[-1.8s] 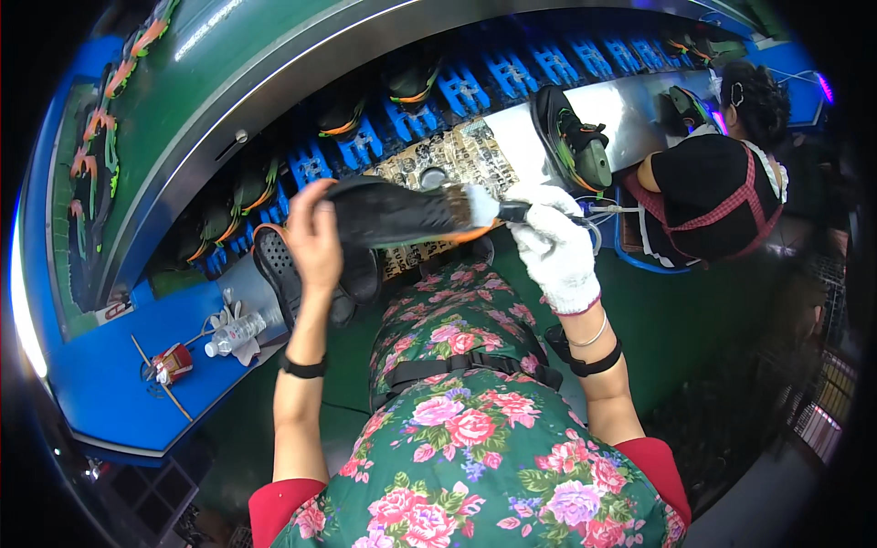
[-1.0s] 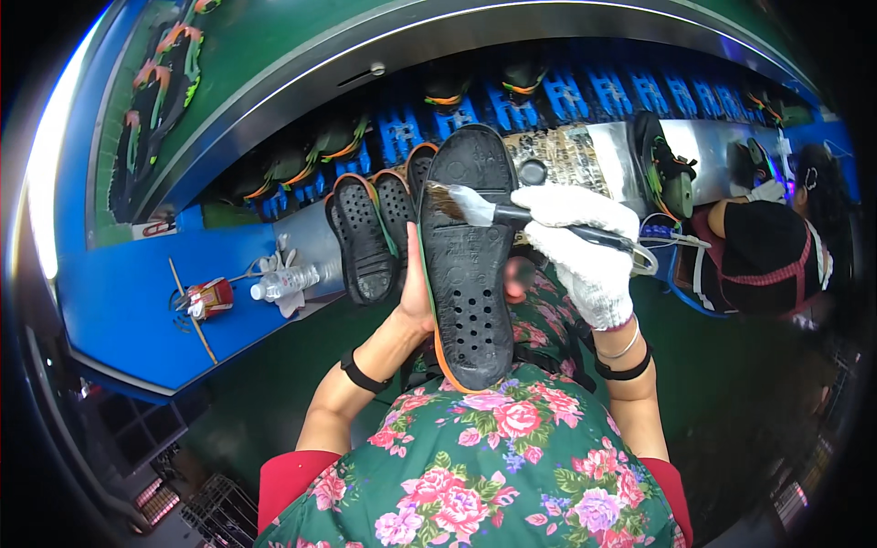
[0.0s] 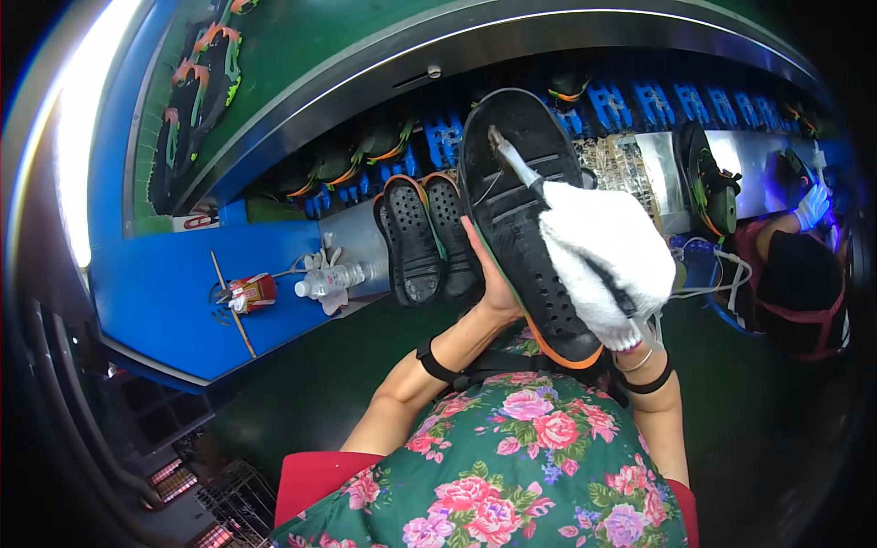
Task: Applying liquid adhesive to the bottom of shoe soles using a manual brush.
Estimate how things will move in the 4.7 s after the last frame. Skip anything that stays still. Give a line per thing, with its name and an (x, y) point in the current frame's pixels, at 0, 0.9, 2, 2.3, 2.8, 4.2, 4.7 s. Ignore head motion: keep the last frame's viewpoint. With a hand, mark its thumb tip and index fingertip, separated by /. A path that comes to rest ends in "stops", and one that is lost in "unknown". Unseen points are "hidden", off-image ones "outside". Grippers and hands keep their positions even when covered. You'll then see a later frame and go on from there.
glue brush with black handle and feed tube: (532, 178) (497, 250) (516, 266) (514, 283) (516, 285) (527, 284) (539, 283)
black shoe sole with orange and green trim: (523, 226) (494, 209) (466, 184) (460, 183) (459, 181) (469, 170) (472, 162)
left hand: (456, 224)/(529, 203) (436, 220)/(529, 201) (441, 201)/(519, 183) (442, 200)/(512, 181) (413, 189)/(517, 185) (459, 160)/(520, 165) (421, 156)/(520, 155)
right hand: (549, 274)/(533, 233) (537, 298)/(514, 281) (543, 314)/(536, 299) (541, 321)/(535, 303) (543, 325)/(542, 314) (554, 328)/(552, 315) (564, 312)/(565, 303)

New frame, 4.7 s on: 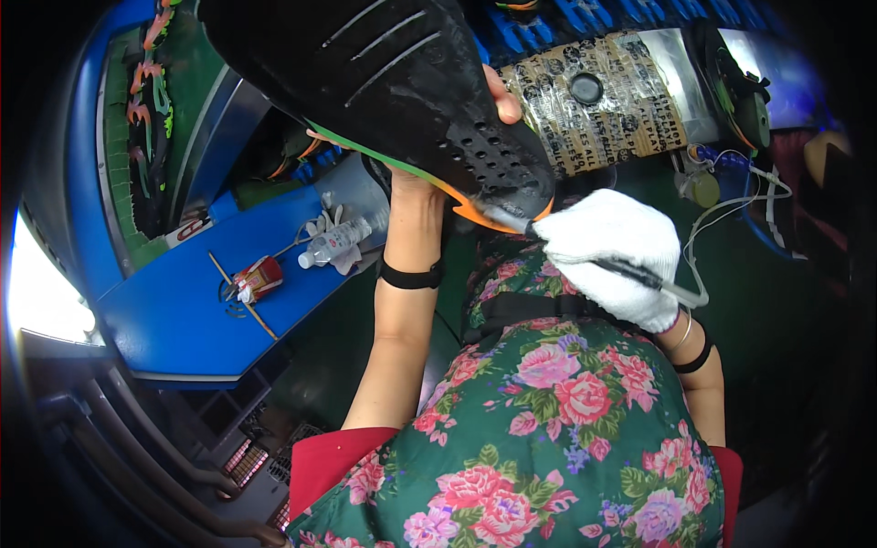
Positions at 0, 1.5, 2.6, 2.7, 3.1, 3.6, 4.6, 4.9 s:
glue brush with black handle and feed tube: (529, 227) (504, 266) (564, 139) (562, 138) (511, 25) (516, 72) (516, 136) (514, 160)
black shoe sole with orange and green trim: (411, 99) (551, 132) (516, 101) (507, 106) (521, 109) (521, 103) (442, 75) (433, 71)
left hand: (348, 110)/(472, 74) (452, 60)/(549, 79) (416, 129)/(516, 104) (427, 135)/(534, 102) (458, 127)/(559, 101) (466, 142)/(558, 122) (389, 111)/(519, 48) (384, 98)/(518, 34)
right hand: (565, 261)/(564, 252) (559, 306)/(529, 306) (594, 199)/(585, 177) (600, 185)/(594, 164) (575, 135)/(535, 93) (568, 182)/(523, 133) (551, 196)/(537, 183) (554, 218)/(550, 204)

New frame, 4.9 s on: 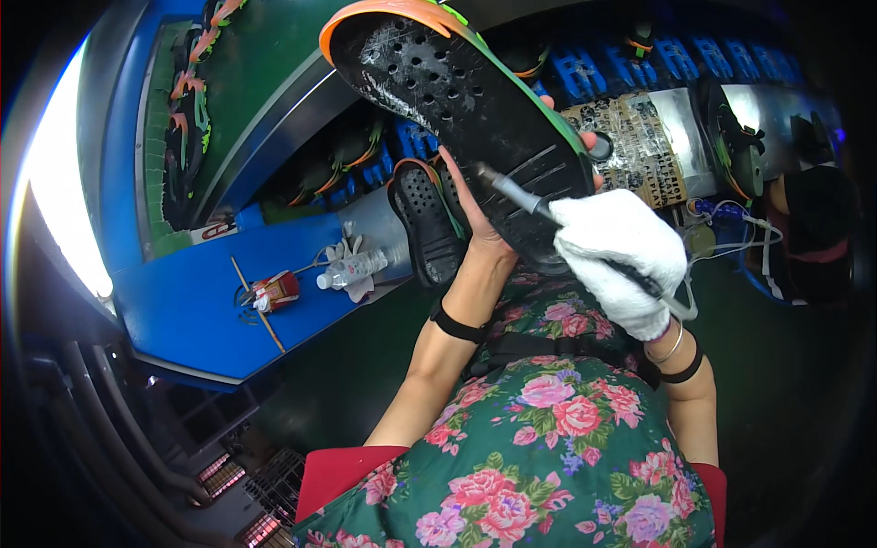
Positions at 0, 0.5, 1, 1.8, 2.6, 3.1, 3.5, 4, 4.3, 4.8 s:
glue brush with black handle and feed tube: (534, 205) (526, 238) (572, 243) (547, 287) (523, 274) (548, 130) (552, 187) (562, 196) (582, 189) (664, 148)
black shoe sole with orange and green trim: (473, 123) (471, 119) (510, 100) (529, 112) (561, 133) (521, 158) (222, 181) (207, 149) (201, 135) (194, 117)
left hand: (428, 142)/(545, 98) (421, 140)/(530, 92) (440, 120)/(541, 86) (465, 127)/(545, 109) (471, 134)/(521, 135) (474, 164)/(528, 151) (192, 234)/(257, 117) (317, 15)/(334, 10) outside (258, 193)/(273, 161)
right hand: (564, 255)/(562, 243) (558, 283)/(550, 275) (589, 261)/(596, 249) (574, 299)/(577, 290) (561, 319)/(542, 311) (578, 173)/(561, 159) (583, 198)/(588, 181) (582, 203)/(577, 181) (605, 196)/(603, 175) (686, 165)/(681, 139)

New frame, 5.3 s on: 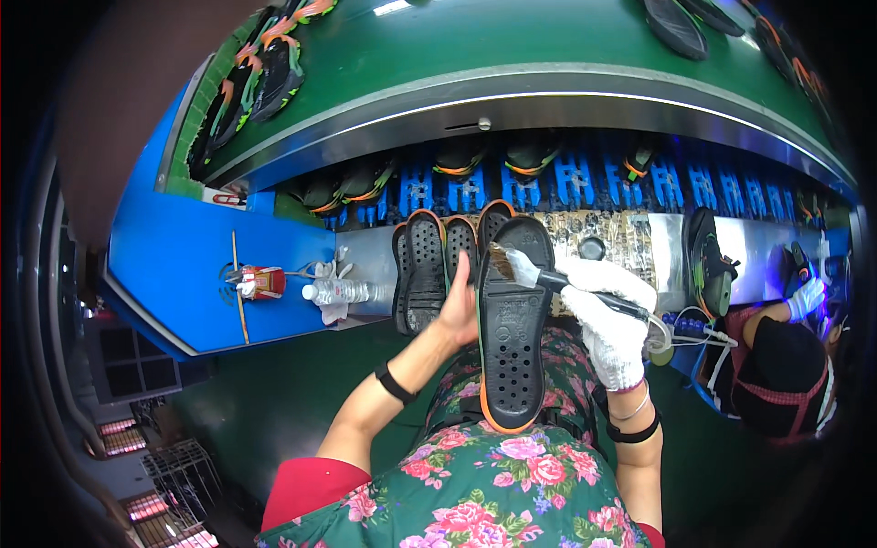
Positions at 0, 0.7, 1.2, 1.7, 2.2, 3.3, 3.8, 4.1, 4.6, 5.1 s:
glue brush with black handle and feed tube: (545, 278) (568, 213) (555, 238) (542, 261) (530, 282) (524, 313) (523, 319) (530, 323) stops
black shoe sole with orange and green trim: (514, 322) (535, 287) (524, 277) (507, 268) (517, 251) (498, 223) (495, 210) (488, 206) (496, 204) (501, 208)
left hand: (455, 248)/(523, 265) (474, 259)/(550, 253) (464, 261)/(536, 259) (465, 259)/(531, 266) (449, 231)/(547, 244) (443, 210)/(537, 235) (469, 218)/(537, 230) (427, 210)/(532, 222) (472, 214)/(536, 219) (462, 207)/(535, 222)
right hand: (566, 296)/(569, 274) (568, 277)/(558, 248) unknown

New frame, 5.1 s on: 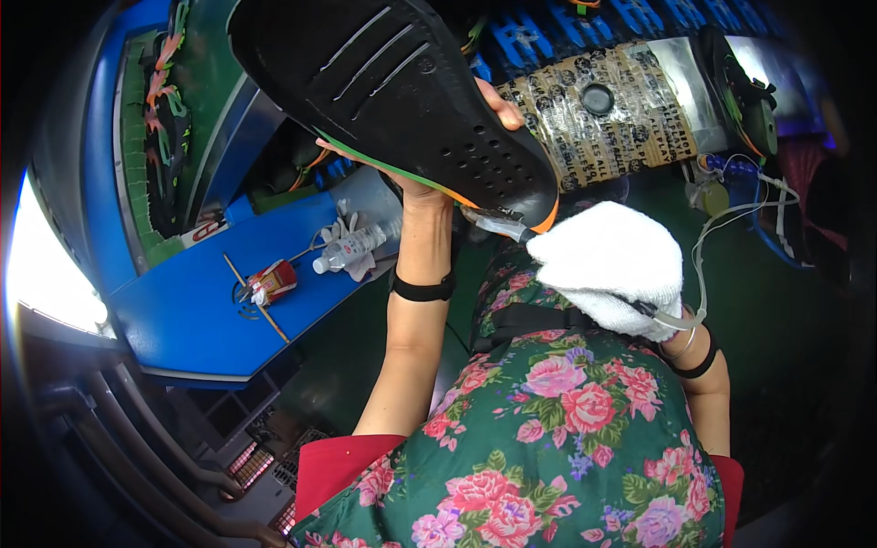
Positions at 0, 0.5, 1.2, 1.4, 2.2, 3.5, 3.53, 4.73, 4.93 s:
glue brush with black handle and feed tube: (525, 234) (534, 235) (541, 233) (523, 272) (521, 289) (572, 159) (579, 149) (519, 134) (538, 121)
black shoe sole with orange and green trim: (418, 104) (415, 108) (476, 118) (500, 117) (571, 160) (523, 124) (529, 116) (507, 101) (488, 96)
left hand: (366, 131)/(475, 99) (335, 138)/(482, 98) (346, 111)/(521, 84) (346, 84)/(552, 61) (544, 85)/(582, 127) (409, 173)/(503, 130) (420, 169)/(525, 124) (459, 126)/(553, 101) (441, 120)/(539, 78)
right hand: (563, 276)/(550, 264) (564, 268)/(563, 256) (574, 282)/(565, 272) (563, 305)/(547, 297) (570, 317)/(550, 320) (611, 219)/(605, 190) (614, 215)/(609, 190) (568, 205)/(546, 179) (581, 201)/(562, 172)

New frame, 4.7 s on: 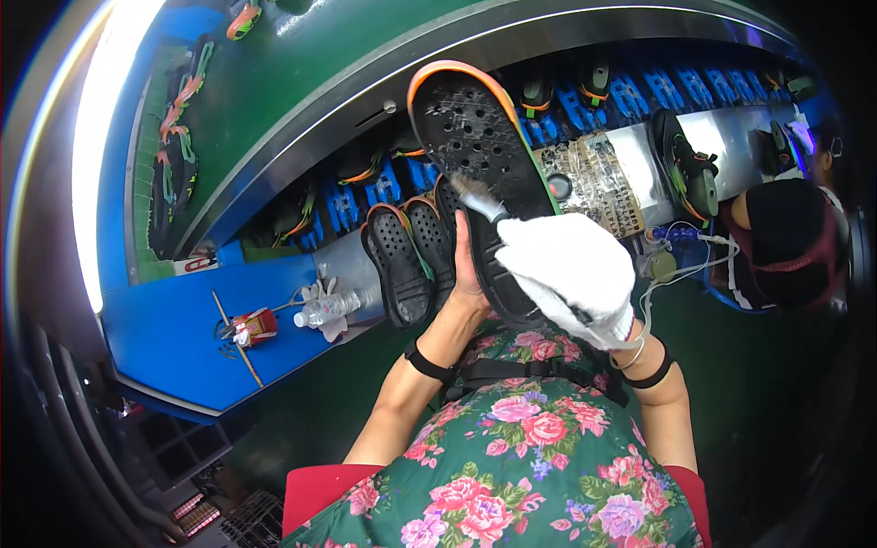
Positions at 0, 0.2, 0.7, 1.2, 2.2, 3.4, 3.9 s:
glue brush with black handle and feed tube: (497, 215) (511, 206) (480, 276) (503, 250) (505, 276) (506, 265) (521, 248)
black shoe sole with orange and green trim: (486, 189) (473, 184) (445, 165) (438, 163) (506, 180) (433, 212) (212, 138)
left hand: (447, 207)/(523, 190) (435, 200)/(513, 171) (405, 182)/(512, 139) (394, 184)/(492, 132) (423, 176)/(537, 174) (377, 239)/(462, 204) (214, 168)/(252, 128)
right hand: (530, 268)/(515, 247) (540, 265)/(527, 242) (517, 299)/(512, 288) (528, 293)/(523, 285) (532, 317)/(523, 308) (535, 271)/(533, 264) (541, 254)/(537, 234)

